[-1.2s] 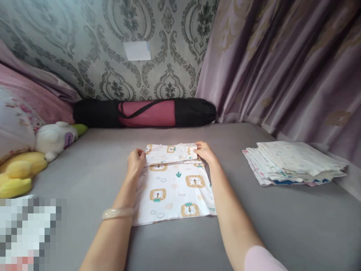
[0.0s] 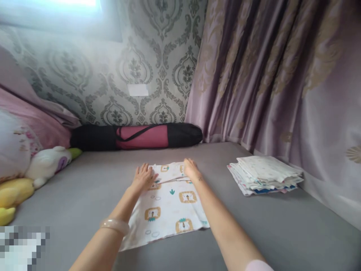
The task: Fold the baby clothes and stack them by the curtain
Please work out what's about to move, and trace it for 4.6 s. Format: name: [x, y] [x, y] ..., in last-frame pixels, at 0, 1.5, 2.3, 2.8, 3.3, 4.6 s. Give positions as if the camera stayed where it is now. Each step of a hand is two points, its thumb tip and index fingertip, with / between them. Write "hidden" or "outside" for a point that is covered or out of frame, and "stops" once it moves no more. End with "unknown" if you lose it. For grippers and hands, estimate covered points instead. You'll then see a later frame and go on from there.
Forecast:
white lion-print baby garment: [168, 199] [166, 195] [168, 202] [168, 195] [168, 198] [172, 216]
left hand: [156, 174]/[153, 168] [165, 202]/[163, 188] [129, 250]/[136, 244] [126, 237]/[136, 228] [131, 235]/[139, 222] [129, 238]/[134, 235]
right hand: [185, 167]/[182, 165] [178, 198]/[175, 185] [212, 231]/[203, 232] [212, 221]/[202, 222] [208, 218]/[199, 218] [217, 216]/[208, 217]

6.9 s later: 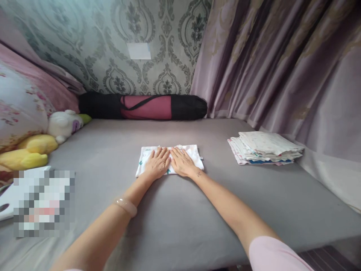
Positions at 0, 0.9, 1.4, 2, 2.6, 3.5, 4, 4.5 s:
left hand: [169, 159]/[169, 151] [167, 157]/[167, 149] [167, 159]/[166, 150] [158, 155]/[154, 144] [159, 157]/[155, 149] [169, 166]/[168, 156] unknown
right hand: [172, 160]/[170, 150] [174, 156]/[171, 147] [173, 158]/[172, 149] [185, 150]/[188, 142] [185, 152]/[189, 144] [172, 161]/[173, 151] stops

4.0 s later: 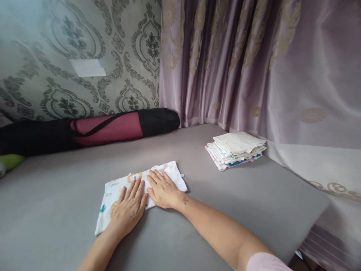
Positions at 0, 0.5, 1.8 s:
right hand: [148, 189]/[147, 175] [148, 188]/[147, 175] [158, 176]/[159, 164]

